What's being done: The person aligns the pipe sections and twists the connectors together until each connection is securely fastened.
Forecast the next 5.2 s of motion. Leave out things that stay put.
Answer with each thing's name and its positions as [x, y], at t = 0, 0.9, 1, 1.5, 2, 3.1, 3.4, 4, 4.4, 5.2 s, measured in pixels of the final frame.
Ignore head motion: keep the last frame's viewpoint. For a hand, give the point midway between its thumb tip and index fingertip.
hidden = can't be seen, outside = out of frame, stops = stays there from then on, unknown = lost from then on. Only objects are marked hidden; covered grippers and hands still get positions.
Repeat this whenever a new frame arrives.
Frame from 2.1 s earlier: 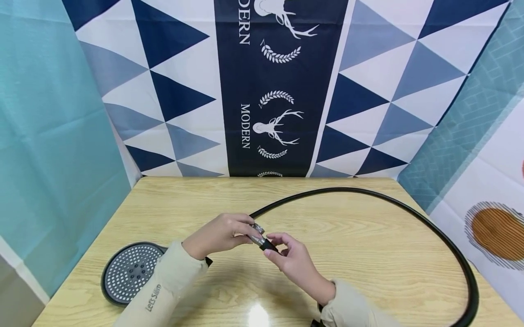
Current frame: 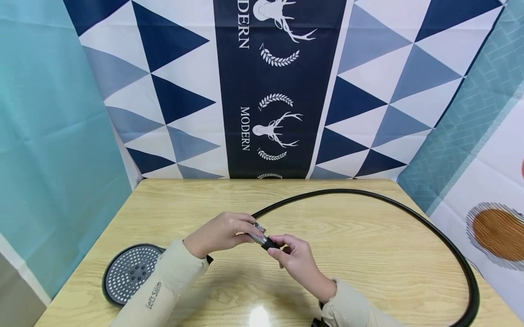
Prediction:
right hand: [276, 245] [275, 251] [275, 250] [275, 245] [276, 248] [275, 240] [275, 234] [272, 239] [274, 238] [273, 242]

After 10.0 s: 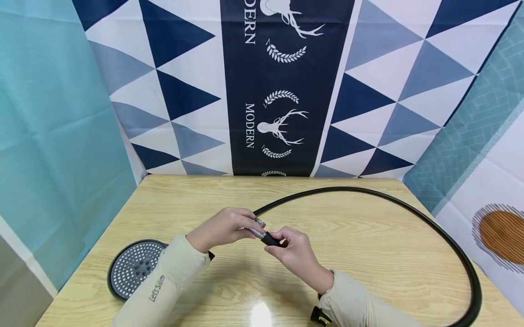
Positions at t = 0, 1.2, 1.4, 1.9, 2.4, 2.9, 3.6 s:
chrome valve connector: [259, 230] [258, 232] [256, 234] [256, 236] [256, 237] [254, 240] [255, 242]
left hand: [268, 236] [266, 240] [265, 241] [266, 240] [263, 239] [261, 244] [261, 246]
right hand: [276, 245] [274, 245] [273, 247] [278, 253] [280, 254] [280, 261] [283, 265]

